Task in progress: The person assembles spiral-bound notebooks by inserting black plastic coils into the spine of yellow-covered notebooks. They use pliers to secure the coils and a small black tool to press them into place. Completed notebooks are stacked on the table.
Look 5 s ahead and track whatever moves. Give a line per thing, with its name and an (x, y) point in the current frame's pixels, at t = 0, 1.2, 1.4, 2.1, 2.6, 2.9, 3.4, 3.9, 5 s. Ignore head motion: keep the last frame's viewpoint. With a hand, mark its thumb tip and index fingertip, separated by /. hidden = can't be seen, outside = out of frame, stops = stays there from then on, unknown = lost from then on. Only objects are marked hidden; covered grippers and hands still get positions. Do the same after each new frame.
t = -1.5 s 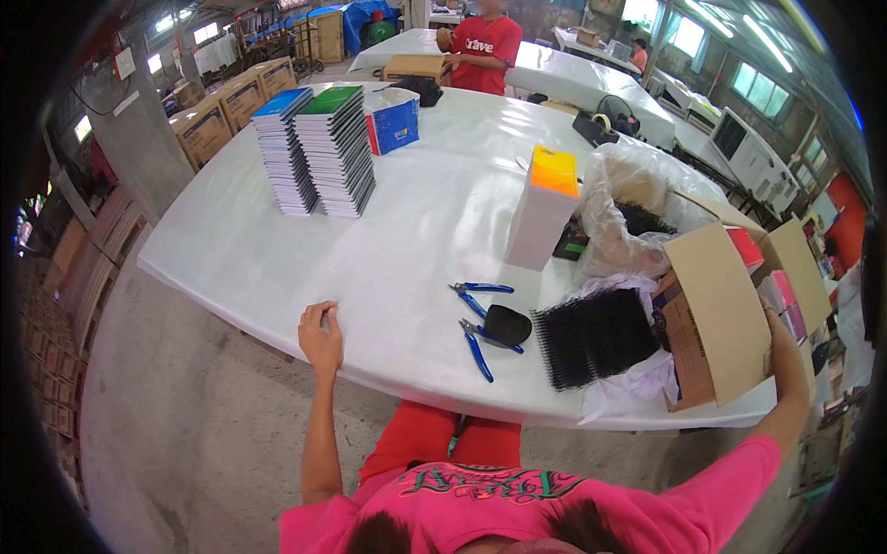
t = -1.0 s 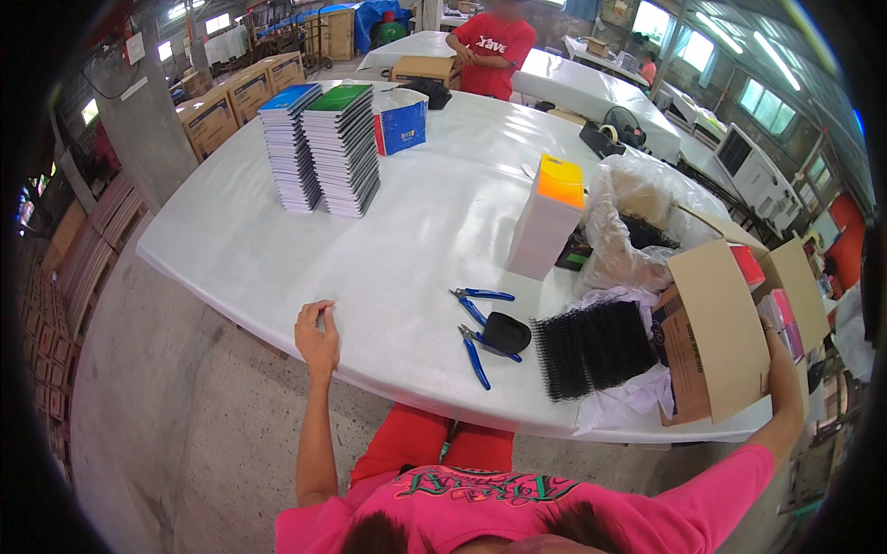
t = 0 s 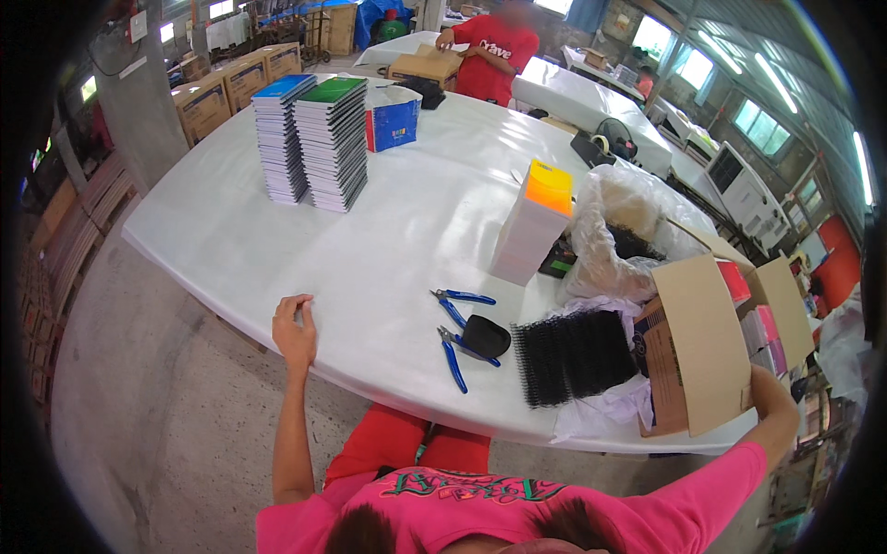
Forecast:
right hand: (755, 379)/(759, 371) (757, 389)/(763, 383) stops

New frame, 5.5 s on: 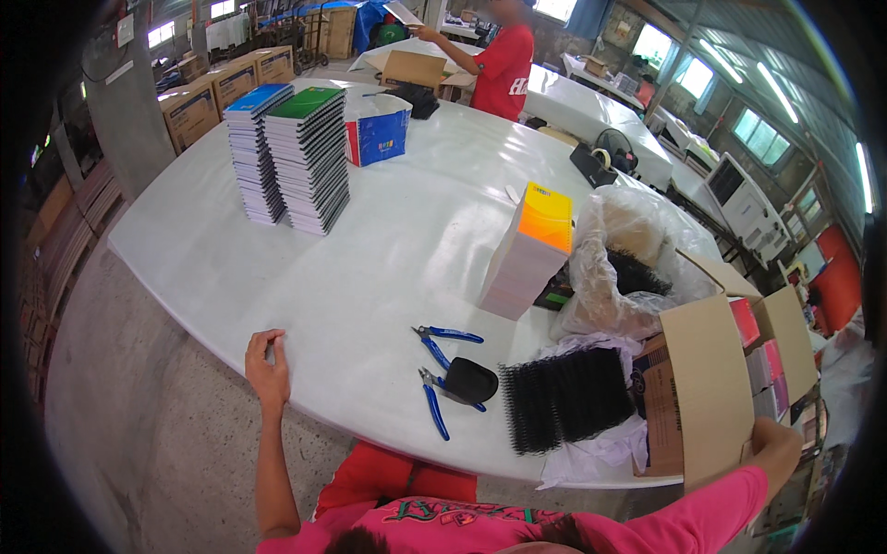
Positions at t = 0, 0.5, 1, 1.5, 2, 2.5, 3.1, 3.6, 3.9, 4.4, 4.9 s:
right hand: (757, 441)/(771, 439) (759, 437)/(774, 441) (760, 444)/(769, 445) (759, 443)/(771, 447) (758, 440)/(771, 443) (759, 443)/(770, 448) (759, 424)/(767, 434) (765, 420)/(772, 435) (767, 407)/(772, 424) (753, 375)/(758, 389) (764, 345)/(764, 348)

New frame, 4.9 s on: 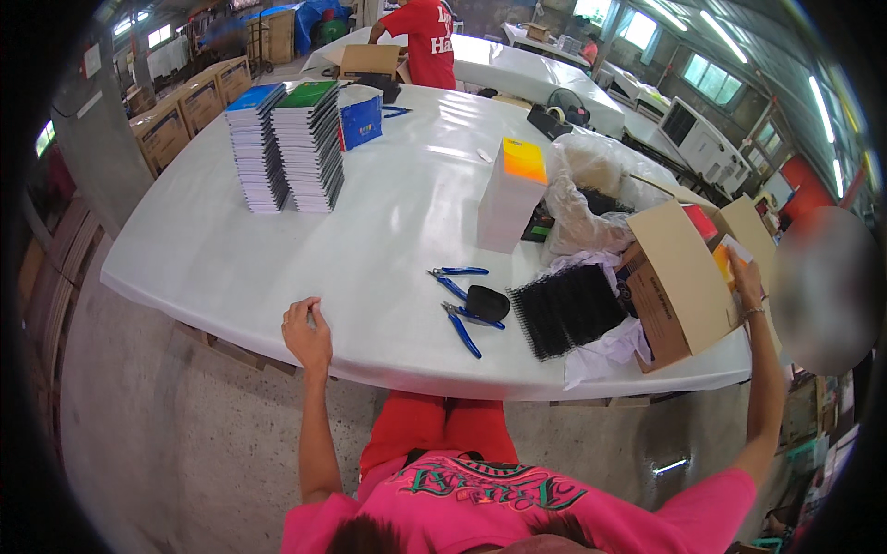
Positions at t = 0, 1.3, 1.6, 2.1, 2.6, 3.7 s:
bundle of yellow-covered unbound notebooks: (730, 259) (496, 281) (414, 286) (403, 279) (400, 276) (453, 210)
left hand: (316, 306)/(316, 301) (447, 253)/(439, 202) (403, 289)/(377, 235) (398, 287)/(373, 247) (399, 295)/(369, 254) (443, 231)/(418, 182)
right hand: (731, 246)/(733, 252) (509, 241)/(517, 222) (409, 287)/(432, 244) (404, 285)/(424, 248) (401, 306)/(421, 258) (452, 247)/(474, 194)

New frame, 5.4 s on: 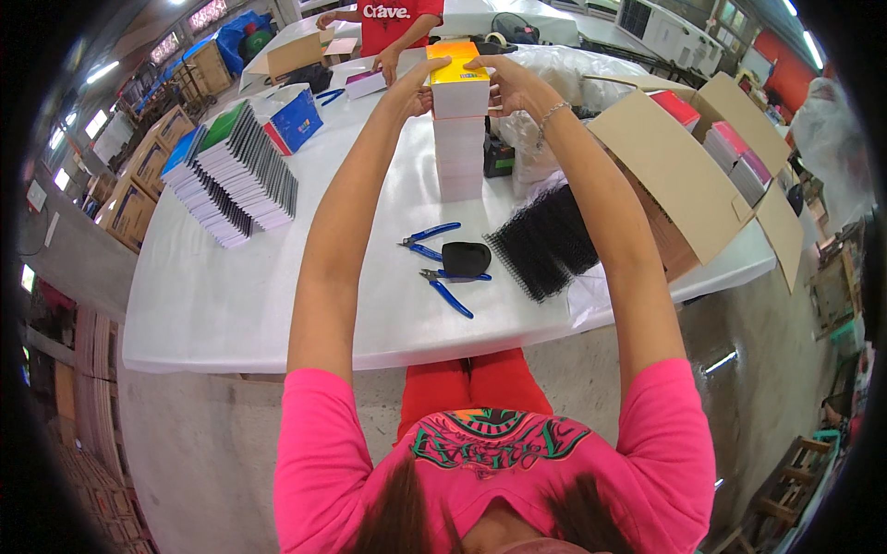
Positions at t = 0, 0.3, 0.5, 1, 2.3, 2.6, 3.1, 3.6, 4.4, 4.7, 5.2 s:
small black pressing tool: (466, 258) (466, 258) (466, 258) (466, 258) (510, 196) stops
yellow-covered notebook: hidden hidden hidden hidden (454, 64) (454, 64) (454, 64) (463, 64) (422, 267) (407, 299) (405, 317)
left hand: (450, 56)/(445, 76) (444, 55)/(431, 78) (437, 44)/(428, 76) (430, 40)/(465, 58) (454, 248)/(451, 227) (395, 296)/(389, 279) (350, 312)/(347, 304) (349, 315)/(348, 307) (418, 274)/(412, 259) (388, 302)/(395, 287) (450, 318)/(409, 306)
right hand: (464, 63)/(471, 86) (458, 65)/(468, 83) (463, 67)/(463, 77) (464, 58)/(451, 73) (501, 214)/(502, 187) (447, 310)/(443, 285) (476, 55)/(500, 51) (473, 57)/(494, 54) (446, 291)/(445, 268) (583, 223)/(593, 206) (573, 248)/(579, 236)

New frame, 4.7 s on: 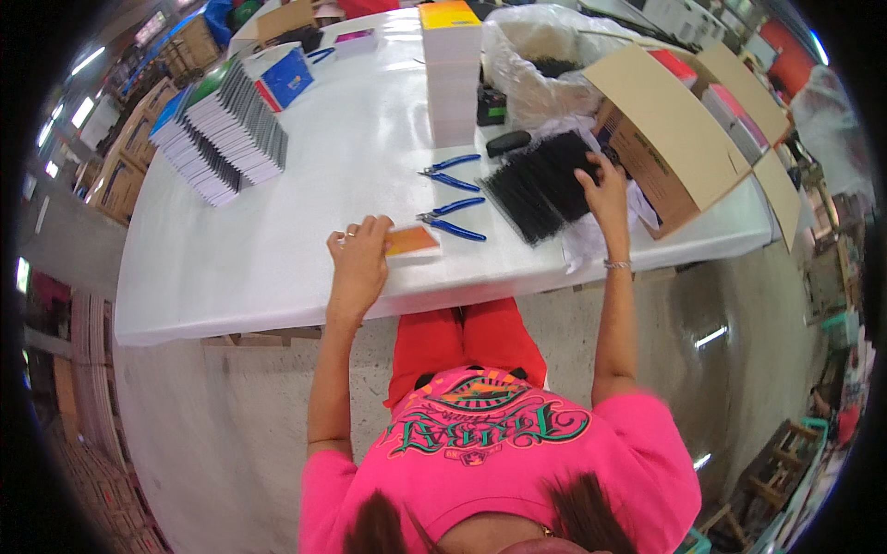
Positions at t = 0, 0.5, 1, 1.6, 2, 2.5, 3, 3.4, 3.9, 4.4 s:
yellow-covered notebook: (398, 244) (395, 263) stops
black spiral coil: hidden hidden hidden (587, 192) (474, 238) (471, 246) (477, 253) (479, 246) (473, 241) (471, 246)
left hand: (378, 247)/(385, 231) (442, 264)/(400, 251) (439, 251)/(400, 245) (441, 255)/(411, 250) (439, 261)/(421, 252) (441, 260)/(423, 248) (439, 260)/(423, 248) (432, 253)/(425, 240) (428, 253)/(421, 238) (424, 256)/(416, 234)
right hand: (577, 172)/(587, 156) (567, 198)/(573, 187) (565, 196)/(571, 186) (587, 178)/(585, 173) (465, 242)/(460, 234) (452, 250)/(444, 244) (450, 253)/(441, 249) (444, 246)/(448, 244) (435, 244)/(438, 234) (427, 246)/(432, 241)

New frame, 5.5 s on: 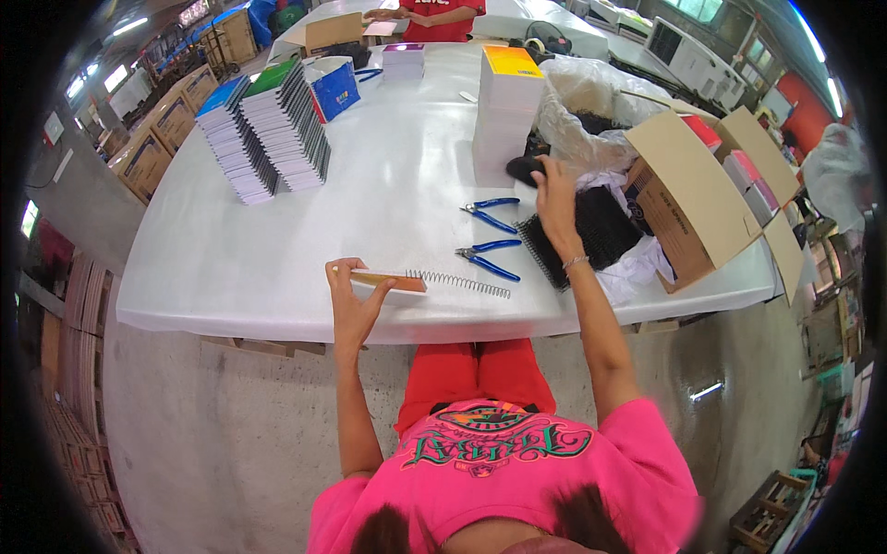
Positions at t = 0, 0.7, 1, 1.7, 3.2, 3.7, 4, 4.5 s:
small black pressing tool: (527, 170) (439, 252) (441, 245) (457, 265) (435, 263) (430, 256) (438, 244) (446, 243)
yellow-covered notebook: (388, 281) (393, 287) (398, 289) (413, 287) (423, 284) (423, 285) (424, 285) (431, 283)
black spiral coil: (459, 281) (466, 296) (471, 294) (483, 298) (461, 288) (453, 288) stops
left hand: (392, 281)/(361, 266) (402, 287)/(372, 268) (408, 291)/(377, 271) (425, 291)/(392, 265) (434, 293)/(394, 251) (434, 295)/(395, 252) (434, 292)/(396, 250) (439, 292)/(405, 247)
right hand: (534, 173)/(537, 160) (425, 276)/(441, 232) (443, 269)/(449, 240) (463, 271)/(480, 264) (446, 275)/(459, 265) (435, 270)/(454, 256) (435, 257)/(452, 246) (436, 254)/(455, 235)

